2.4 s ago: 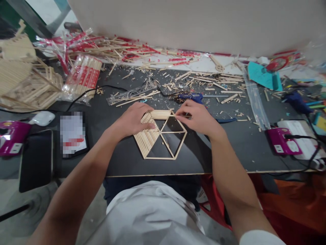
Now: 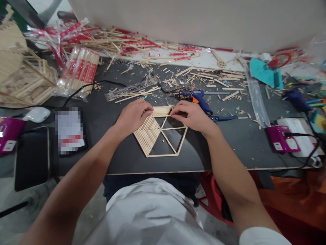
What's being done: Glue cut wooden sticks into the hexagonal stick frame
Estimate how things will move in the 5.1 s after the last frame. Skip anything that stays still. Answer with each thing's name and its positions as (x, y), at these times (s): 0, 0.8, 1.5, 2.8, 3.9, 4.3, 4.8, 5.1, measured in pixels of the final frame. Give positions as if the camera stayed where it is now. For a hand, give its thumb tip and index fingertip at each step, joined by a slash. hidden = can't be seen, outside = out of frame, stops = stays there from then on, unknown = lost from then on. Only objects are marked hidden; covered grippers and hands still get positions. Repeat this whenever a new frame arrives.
long wooden stick: (172, 116) (171, 116) (171, 116) (167, 110) (172, 116) (171, 117) (167, 117) (167, 117)
left hand: (151, 111)/(152, 113) (156, 114)/(153, 112) (158, 115)/(158, 115) (156, 112)/(155, 113) (153, 111)/(154, 112) (156, 114)/(154, 113) stops
right hand: (171, 116)/(171, 118) (172, 116)/(170, 117) (172, 115)/(173, 116) (177, 107)/(173, 104) (181, 116)/(182, 119) (182, 117)/(181, 120) (170, 116)/(170, 117) (169, 116)/(169, 116)

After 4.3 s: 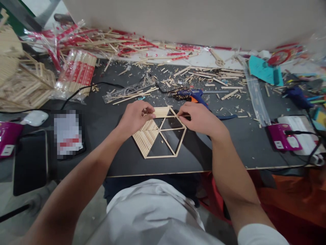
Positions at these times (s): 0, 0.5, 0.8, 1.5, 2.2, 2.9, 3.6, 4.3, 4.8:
left hand: (154, 115)/(153, 114) (154, 115)/(153, 114) (154, 115)/(153, 113) (150, 113)/(151, 112) (150, 113)/(152, 112) (156, 117)/(156, 121) (155, 118)/(159, 118) stops
right hand: (181, 117)/(180, 120) (169, 117)/(168, 118) (167, 117)/(168, 117) (167, 117)/(168, 119) (167, 117)/(168, 119) (167, 117)/(168, 118) (168, 116)/(169, 119) (165, 116)/(166, 118) (164, 116)/(165, 117)

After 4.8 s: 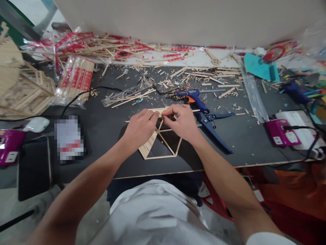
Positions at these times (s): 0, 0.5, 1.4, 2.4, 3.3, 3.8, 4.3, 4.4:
long wooden stick: (163, 116) (160, 110) (154, 93) (158, 95) (158, 96) (158, 96) (157, 98) (156, 99)
blue cutting shears: (208, 123) (207, 121) (175, 111) (157, 111) (156, 111) (155, 111) stops
left hand: (149, 120)/(156, 118) (144, 114)/(153, 113) (145, 104)/(147, 105) (145, 107)/(146, 110) (145, 107)/(147, 111) (144, 107)/(147, 111) (142, 110)/(144, 112) (141, 112)/(143, 115)
right hand: (163, 117)/(163, 118) (201, 121)/(209, 110) (181, 116)/(184, 131) (158, 115)/(164, 127) (157, 115)/(161, 126) (156, 115)/(164, 128) (155, 117)/(164, 129) (155, 118)/(164, 131)

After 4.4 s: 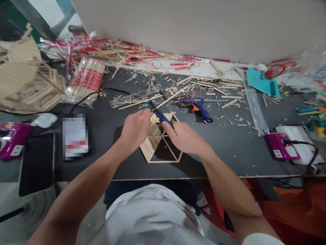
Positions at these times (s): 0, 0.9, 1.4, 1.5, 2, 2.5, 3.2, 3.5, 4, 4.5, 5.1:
long wooden stick: (162, 104) (158, 106) (157, 106) (156, 105) (155, 106) (165, 78) stops
short cut wooden stick: hidden hidden hidden hidden hidden (143, 107) (155, 117) (154, 115) (161, 122) stops
blue cutting shears: (161, 116) (158, 118) (158, 118) (157, 117) (156, 119) (179, 114) (215, 131) stops
left hand: (148, 115)/(149, 118) (145, 116)/(146, 119) (142, 116)/(144, 119) (141, 115)/(143, 120) (140, 115)/(141, 120) (143, 108)/(144, 111) (157, 117)/(157, 119) (155, 114)/(156, 115) (160, 121)/(160, 123) (157, 118)/(156, 119) (156, 116)/(157, 119)
right hand: (161, 122)/(169, 135) (159, 122)/(166, 136) (157, 123)/(165, 135) (156, 123)/(164, 136) (156, 125)/(165, 137) (182, 126)/(185, 136) (211, 137)/(218, 125) (199, 110)/(198, 104) (165, 122)/(163, 124) stops

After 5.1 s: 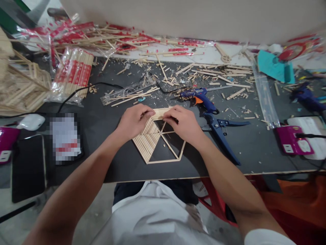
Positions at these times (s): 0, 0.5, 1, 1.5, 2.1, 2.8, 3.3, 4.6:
short cut wooden stick: (158, 118) (158, 119) (157, 118) (154, 117) (152, 111) (149, 104) stops
blue hot glue gun: (200, 95) (200, 95) (200, 95) (200, 95) (204, 90) (179, 103) stops
left hand: (152, 112)/(153, 115) (156, 119)/(154, 116) (156, 119)/(154, 117) (155, 118)/(154, 116) (157, 116)/(157, 121) (147, 107)/(147, 107) stops
right hand: (165, 118)/(162, 121) (164, 118)/(162, 122) (175, 118)/(168, 117) (186, 107)/(182, 105) (204, 102)/(207, 95) (174, 111)/(182, 109) stops

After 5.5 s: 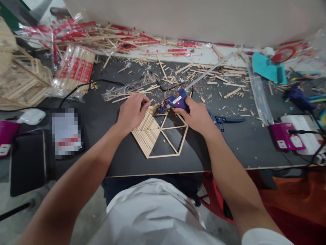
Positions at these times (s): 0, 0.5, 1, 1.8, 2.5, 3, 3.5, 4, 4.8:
short cut wooden stick: (151, 101) (151, 101) (151, 101) (151, 101) (151, 101) (151, 101) (151, 101) (155, 106) (161, 113)
blue hot glue gun: (178, 99) (180, 99) (179, 101) (180, 101) (196, 98) (195, 101) (195, 101) (204, 92) (206, 95)
left hand: (148, 104)/(148, 104) (148, 103)/(148, 104) (148, 103)/(148, 104) (148, 103)/(148, 105) (148, 103)/(147, 105) (148, 104)/(148, 105) (148, 104)/(148, 105) (152, 106)/(152, 108) (159, 114)/(160, 115)
right hand: (173, 108)/(179, 107) (175, 108)/(180, 106) (177, 112)/(179, 108) (179, 111)/(180, 105) (192, 109)/(195, 103) (194, 110)/(191, 101) (195, 110)/(191, 101) (196, 101)/(205, 97) (164, 113)/(162, 115)

